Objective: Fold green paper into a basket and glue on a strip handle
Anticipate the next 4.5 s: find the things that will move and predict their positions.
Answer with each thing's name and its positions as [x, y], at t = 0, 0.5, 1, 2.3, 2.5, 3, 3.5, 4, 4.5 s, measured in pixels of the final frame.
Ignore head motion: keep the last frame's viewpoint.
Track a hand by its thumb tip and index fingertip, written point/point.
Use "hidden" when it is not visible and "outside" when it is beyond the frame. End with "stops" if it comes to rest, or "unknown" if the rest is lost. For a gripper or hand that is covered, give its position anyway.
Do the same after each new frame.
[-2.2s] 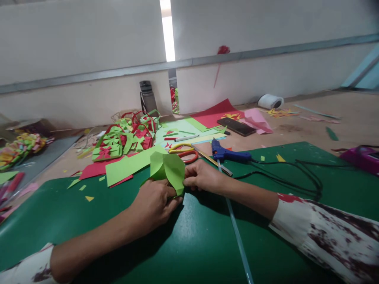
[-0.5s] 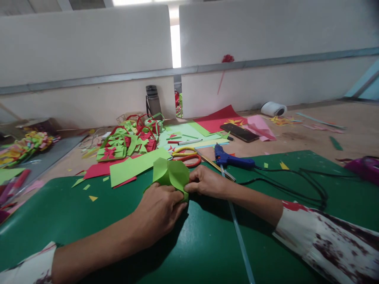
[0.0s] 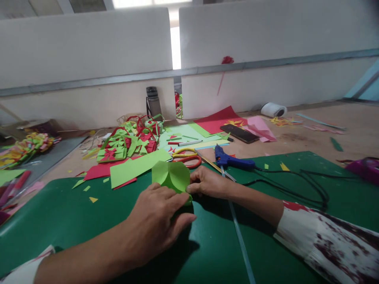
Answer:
folded green paper basket: [172, 178] [175, 188] [176, 192] [173, 193] [173, 190] [172, 189] [171, 192] [170, 191] [170, 186]
left hand: [188, 209]/[187, 203] [162, 187]/[166, 187] [162, 197]/[165, 199] [157, 193]/[150, 191] [155, 193]/[150, 192] [151, 193]/[161, 195] [160, 212]/[159, 201] [158, 202]/[156, 206] [158, 195]/[156, 201]
right hand: [189, 192]/[195, 194] [190, 190]/[197, 193] [190, 191]/[199, 192] [190, 191]/[197, 192] [188, 189]/[190, 198] [191, 188]/[184, 196] [188, 207]/[184, 200] [189, 203]/[190, 201] [188, 193]/[190, 198]

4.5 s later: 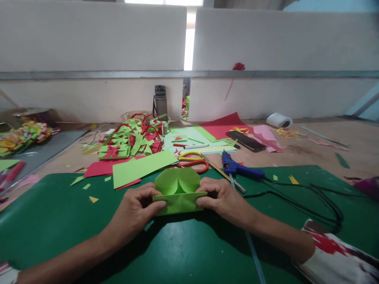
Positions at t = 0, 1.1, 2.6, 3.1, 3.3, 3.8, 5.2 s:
left hand: [165, 201]/[163, 208] [175, 201]/[174, 204] [175, 197]/[168, 180] [180, 201]/[177, 193] [181, 199]/[179, 196] [183, 199]/[177, 190] [180, 194]/[178, 180]
right hand: [198, 202]/[200, 207] [197, 199]/[194, 203] [186, 198]/[185, 203] [188, 199]/[187, 204] [188, 198]/[187, 203] [187, 199]/[184, 203] [191, 194]/[186, 179]

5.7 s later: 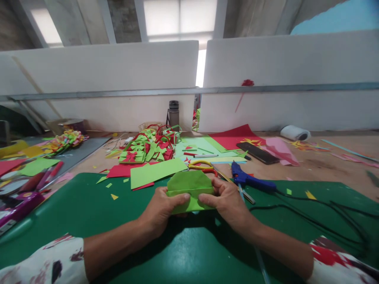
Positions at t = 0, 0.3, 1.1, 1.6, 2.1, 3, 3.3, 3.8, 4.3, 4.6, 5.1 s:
folded green paper basket: [190, 192] [190, 192] [189, 190] [190, 193] [190, 194] [187, 189] [186, 189] [192, 175] [189, 175] [189, 176] [192, 177]
left hand: [191, 196]/[189, 192] [191, 196]/[189, 193] [190, 197]/[189, 195] [191, 198]/[189, 194] [192, 198]/[191, 193] [186, 192]/[185, 185] [185, 192]/[183, 186] [176, 189]/[169, 180] [178, 192]/[178, 188] [177, 192]/[177, 189] [180, 190]/[178, 189]
right hand: [199, 200]/[196, 184] [198, 199]/[196, 185] [202, 197]/[206, 194] [202, 196]/[209, 204] [202, 197]/[209, 204] [199, 202]/[198, 199] [201, 197]/[202, 202] [207, 184]/[204, 186] [205, 188]/[199, 183] [205, 186]/[199, 184] [206, 187]/[206, 190]

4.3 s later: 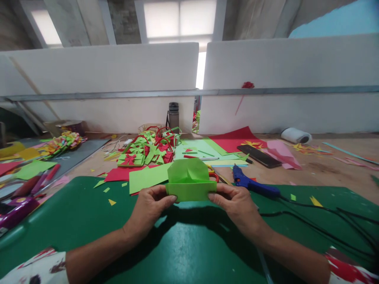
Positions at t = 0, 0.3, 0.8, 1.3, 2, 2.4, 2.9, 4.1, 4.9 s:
folded green paper basket: [190, 181] [190, 181] [193, 183] [194, 183] [195, 183] [193, 185] [193, 186] [193, 192] [193, 200]
left hand: [178, 198]/[178, 194] [177, 199]/[177, 194] [180, 196]/[179, 194] [180, 191]/[179, 193] [182, 191]/[174, 197] [183, 191]/[174, 183] [184, 191]/[174, 178] [188, 198]/[184, 198] [191, 202]/[187, 202]
right hand: [207, 194]/[200, 189] [206, 193]/[201, 190] [208, 194]/[208, 197] [208, 197]/[211, 203] [208, 196]/[217, 204] [208, 197]/[216, 204] [207, 199]/[217, 205] [205, 203]/[205, 205] [202, 207]/[202, 210]

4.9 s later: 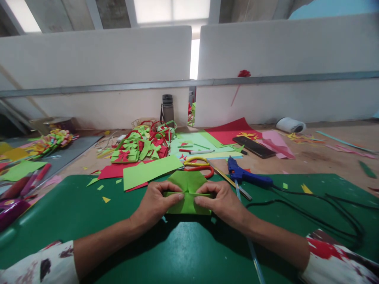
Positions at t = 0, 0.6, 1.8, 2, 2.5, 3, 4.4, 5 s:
folded green paper basket: [188, 193] [187, 194] [189, 194] [190, 200] [189, 210] [189, 215] stops
left hand: [185, 195]/[181, 196] [185, 196]/[183, 197] [188, 198]/[179, 172] [186, 203]/[187, 190] [179, 203]/[179, 209] [176, 201]/[185, 208] [161, 204]/[183, 208] [158, 204]/[173, 211]
right hand: [196, 200]/[197, 202] [196, 198]/[195, 202] [197, 201]/[192, 172] [196, 204]/[193, 201] [200, 204]/[204, 209] [199, 202]/[199, 211] [215, 212]/[195, 210] [233, 214]/[203, 210]

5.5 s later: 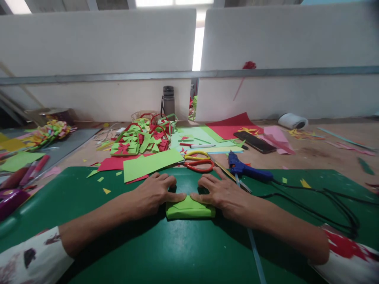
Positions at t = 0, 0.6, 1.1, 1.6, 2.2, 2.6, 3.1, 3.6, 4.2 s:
left hand: [163, 196]/[186, 198] [158, 199]/[175, 203] [155, 200]/[174, 203] [154, 200]/[175, 203] [166, 199]/[188, 199] [157, 200]/[177, 201] [157, 201]/[174, 201] [155, 202]/[170, 202] [158, 187]/[172, 180]
right hand: [216, 200]/[191, 199] [226, 203]/[203, 199] [231, 203]/[208, 201] [226, 203]/[205, 200] [206, 200]/[189, 200] [224, 200]/[202, 199] [229, 200]/[206, 199] [225, 202]/[206, 200] [210, 198]/[205, 199]

